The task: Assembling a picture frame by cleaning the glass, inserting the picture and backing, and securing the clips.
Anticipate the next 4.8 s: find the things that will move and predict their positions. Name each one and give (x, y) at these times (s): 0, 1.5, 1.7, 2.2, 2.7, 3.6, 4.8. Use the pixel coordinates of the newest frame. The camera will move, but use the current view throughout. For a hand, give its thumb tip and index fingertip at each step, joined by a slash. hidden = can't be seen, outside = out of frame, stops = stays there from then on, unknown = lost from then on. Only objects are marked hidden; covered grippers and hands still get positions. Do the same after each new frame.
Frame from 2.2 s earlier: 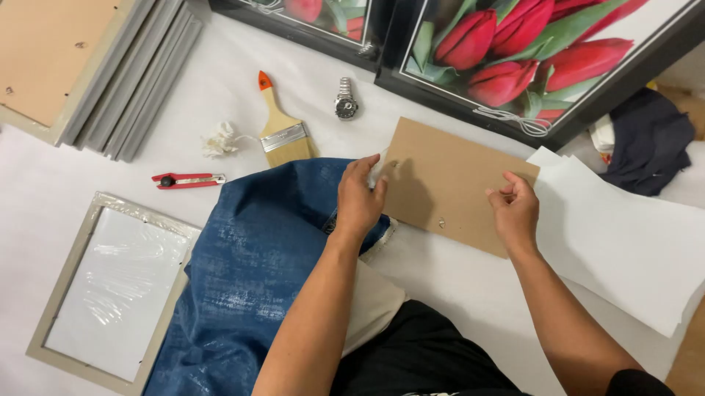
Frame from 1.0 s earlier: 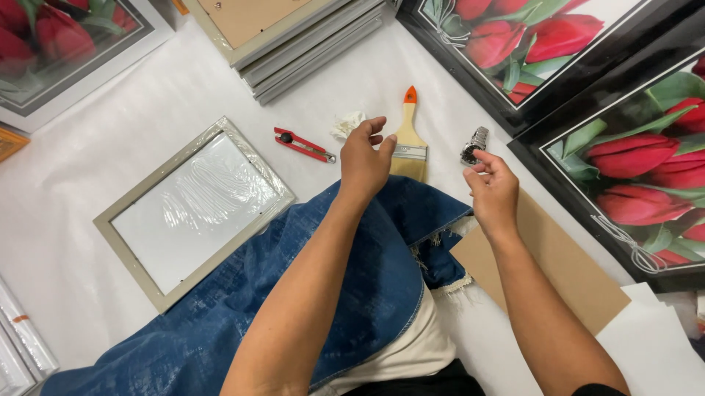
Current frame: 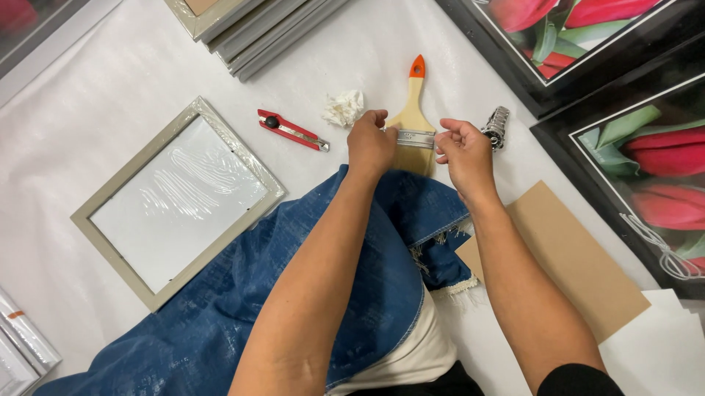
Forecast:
clear plastic film: (180, 200) (177, 200) (185, 198) (152, 207) (160, 202) (101, 138) (71, 87)
left hand: (395, 130)/(384, 117) (136, 289)/(121, 281) (150, 280)/(139, 277) (77, 289)/(75, 291) (61, 290)/(63, 289) outside (125, 280)/(75, 267)
right hand: (438, 138)/(443, 122) (223, 216)/(233, 193) (229, 211)/(237, 205) (180, 231)/(202, 236) (197, 180)/(194, 187) (31, 67)/(52, 76) (197, 220)/(201, 164)

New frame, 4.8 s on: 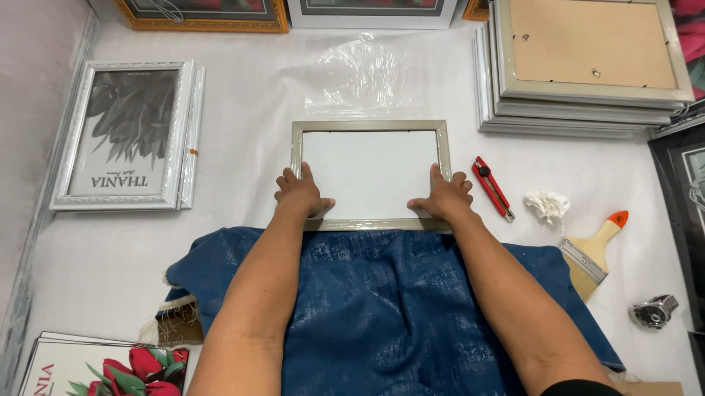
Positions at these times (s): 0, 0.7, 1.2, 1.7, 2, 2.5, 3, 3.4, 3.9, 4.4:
white paper sheet: (370, 174) (373, 166) (349, 152) (309, 134) (371, 150) (484, 182) (592, 248) (657, 331) outside outside
left hand: (330, 200)/(304, 167) (357, 174)/(322, 146) (310, 152)/(313, 141) (268, 146)/(281, 134) (303, 152)/(291, 151) (403, 166)/(396, 173) (543, 202)/(528, 204) (637, 272)/(623, 269) outside outside
right hand: (408, 200)/(434, 168) (398, 194)/(420, 162) (408, 172)/(408, 175) (368, 175)/(345, 182) (442, 168)/(452, 167) (586, 235)/(592, 237) (692, 346)/(698, 353) outside outside outside

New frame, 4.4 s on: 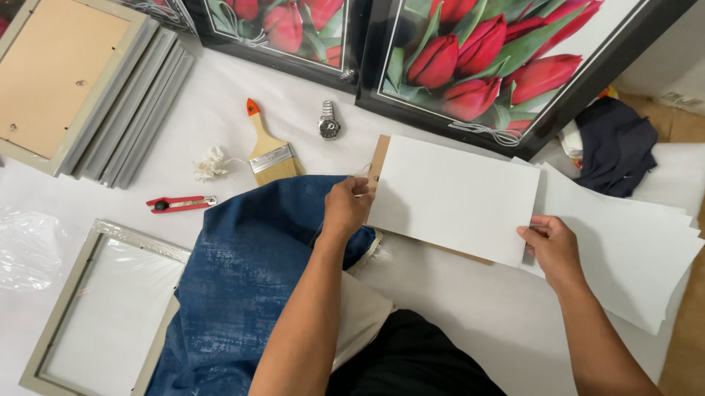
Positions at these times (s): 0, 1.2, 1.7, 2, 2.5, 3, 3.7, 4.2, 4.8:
white paper sheet: (455, 199) (444, 212) (480, 203) (520, 211) (489, 201) stops
wooden paintbrush with orange tip: (269, 148) (269, 148) (269, 148) (269, 148) (269, 148) (269, 148) (269, 148) (276, 167) (275, 159)
left hand: (369, 197)/(364, 184) (373, 218)/(366, 214) (362, 212)/(362, 208) (362, 205)/(354, 188) (356, 195)/(347, 182) (332, 189)/(333, 190) (253, 184)/(250, 182) (270, 195)/(262, 198) (266, 183)/(260, 183)
right hand: (522, 231)/(529, 222) (492, 228)/(523, 226) (549, 234)/(546, 233) (583, 218)/(605, 212) (503, 197)/(516, 182) (444, 180)/(453, 164) (310, 169)/(310, 155) (288, 185)/(295, 163) (283, 173)/(281, 160)

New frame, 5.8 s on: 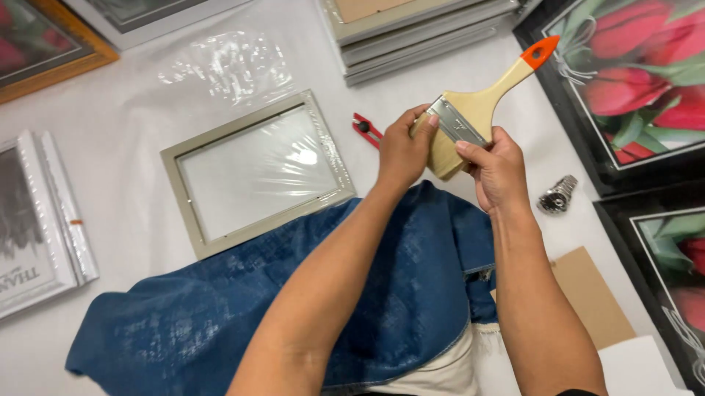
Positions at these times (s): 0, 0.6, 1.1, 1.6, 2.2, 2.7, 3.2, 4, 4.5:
wooden paintbrush with orange tip: (474, 113) (236, 149) (283, 100) (153, 140) (236, 126) (274, 114) (290, 174) (245, 202) (170, 189)
left hand: (434, 118)/(433, 107) (189, 171)/(190, 164) (118, 150)/(124, 142) (13, 158)/(26, 149) (161, 203)/(156, 190) (174, 242)/(167, 194) (178, 240)/(165, 189) (162, 235)/(157, 193) (146, 218)/(150, 190)
right hand: (458, 144)/(473, 132) (232, 151)/(237, 148) (254, 104)/(261, 78) (136, 157)/(133, 135) (212, 124)/(226, 110) (256, 127)/(251, 107) (276, 194)/(273, 185) (225, 216)/(223, 206) (165, 203)/(158, 191)

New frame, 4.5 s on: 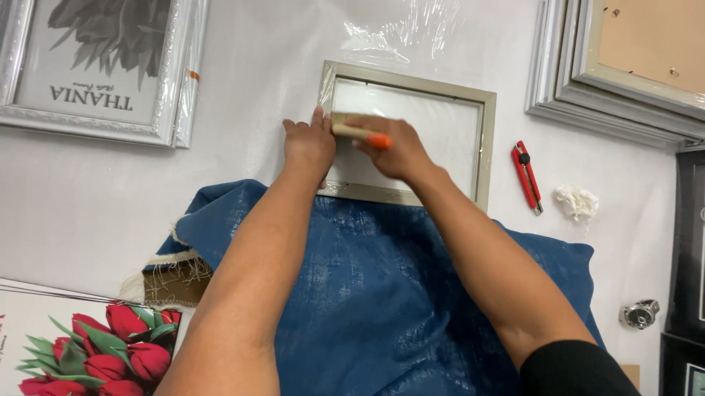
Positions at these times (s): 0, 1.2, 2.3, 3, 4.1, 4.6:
wooden paintbrush with orange tip: (355, 130) (538, 115) (394, 116) (423, 132) (538, 91) (511, 180)
left hand: (318, 146)/(326, 117) (320, 191)/(327, 118) (319, 150)/(330, 114) (317, 178)/(328, 117) (317, 188)/(326, 116) (315, 181)/(329, 119)
right hand: (354, 144)/(350, 127) (534, 114)/(544, 95) (398, 105)/(404, 104) (427, 134)/(421, 128) (534, 103)/(540, 80) (513, 189)/(500, 172)

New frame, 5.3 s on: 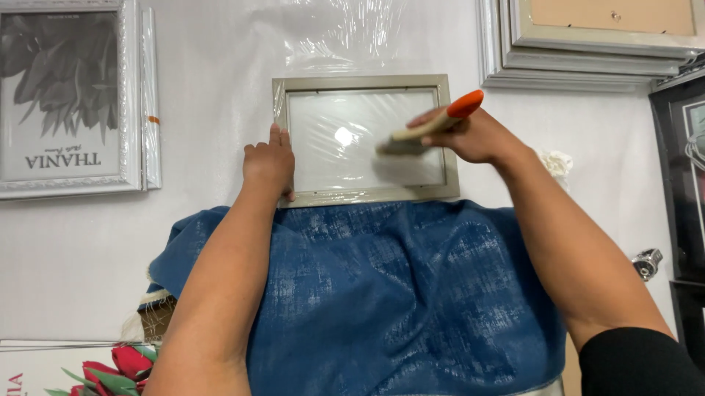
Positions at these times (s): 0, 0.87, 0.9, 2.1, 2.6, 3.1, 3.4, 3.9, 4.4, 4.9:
wooden paintbrush with orange tip: (424, 132) (344, 100) (344, 109) (453, 146) (548, 147) (634, 172) (613, 184) stops
crumpled white cloth wad: (556, 165) (556, 165) (556, 165) (556, 165) (556, 165) (525, 152) (515, 159) (474, 127) (389, 112) (391, 129)
left hand: (280, 195)/(282, 134) (280, 180)/(282, 133) (278, 175)/(283, 133) (288, 191)/(289, 127) (457, 164)/(433, 117) (584, 168)/(585, 153) (557, 164)/(569, 156) (548, 105)/(537, 111) (408, 128)/(410, 105) (385, 118)/(388, 102)
right hand: (425, 146)/(414, 128) (352, 116)/(341, 98) (349, 123)/(340, 106) (448, 155)/(444, 136) (554, 135)/(558, 140) (631, 182)/(652, 161) (602, 190)/(628, 170) (569, 124)/(569, 121) (437, 99)/(440, 86) (406, 106)/(414, 97)

